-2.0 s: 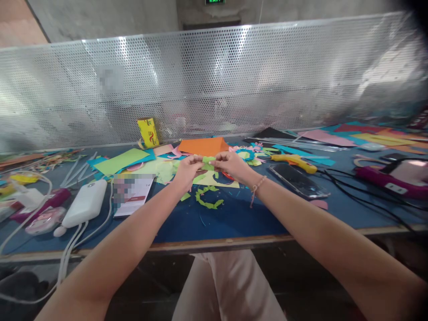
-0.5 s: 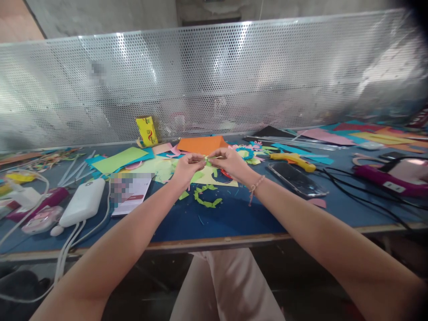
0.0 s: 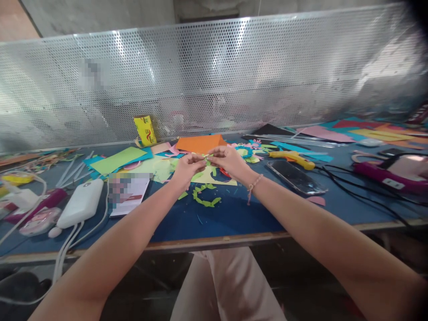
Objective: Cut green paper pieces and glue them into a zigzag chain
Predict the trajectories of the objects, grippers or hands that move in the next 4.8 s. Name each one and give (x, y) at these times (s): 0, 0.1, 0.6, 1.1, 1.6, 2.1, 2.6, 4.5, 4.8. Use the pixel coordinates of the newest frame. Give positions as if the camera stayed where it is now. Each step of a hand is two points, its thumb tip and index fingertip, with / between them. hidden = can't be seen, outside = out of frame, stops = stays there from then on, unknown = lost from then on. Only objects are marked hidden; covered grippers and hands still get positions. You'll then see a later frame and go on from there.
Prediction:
small green paper piece: (208, 157) (208, 157) (208, 157) (209, 158) (209, 159) (205, 155) (201, 156) (179, 145) (180, 145)
scissors with red and yellow handles: (225, 172) (225, 172) (225, 172) (225, 172) (225, 172) (225, 172) (227, 167) (214, 162) (214, 162)
left hand: (207, 161)/(203, 160) (208, 161)/(203, 159) (208, 162)/(204, 160) (208, 164)/(203, 161) (210, 162)/(205, 160) (202, 151)/(205, 160) (197, 153)/(198, 157) (187, 146)/(181, 143) (189, 146)/(182, 144)
right hand: (206, 159)/(209, 156) (206, 160)/(209, 156) (205, 159)/(208, 156) (205, 162)/(207, 158) (207, 156)/(210, 154) (211, 157)/(210, 151) (226, 167)/(227, 165) (205, 165)/(217, 170) (203, 165)/(212, 171)

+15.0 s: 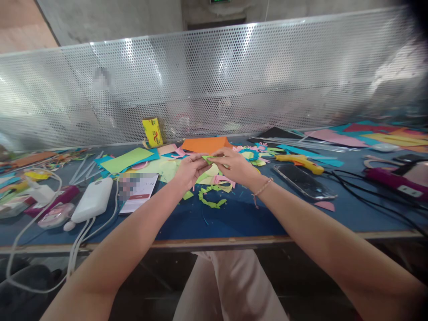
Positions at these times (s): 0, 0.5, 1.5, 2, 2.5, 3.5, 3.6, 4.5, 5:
right hand: (217, 162)/(207, 162) (215, 161)/(214, 160) (212, 160)/(212, 158) (212, 159)/(212, 157) (211, 161)/(212, 161) (211, 166)/(207, 159) (211, 165)/(207, 159) (211, 162)/(217, 164) (214, 163)/(217, 160)

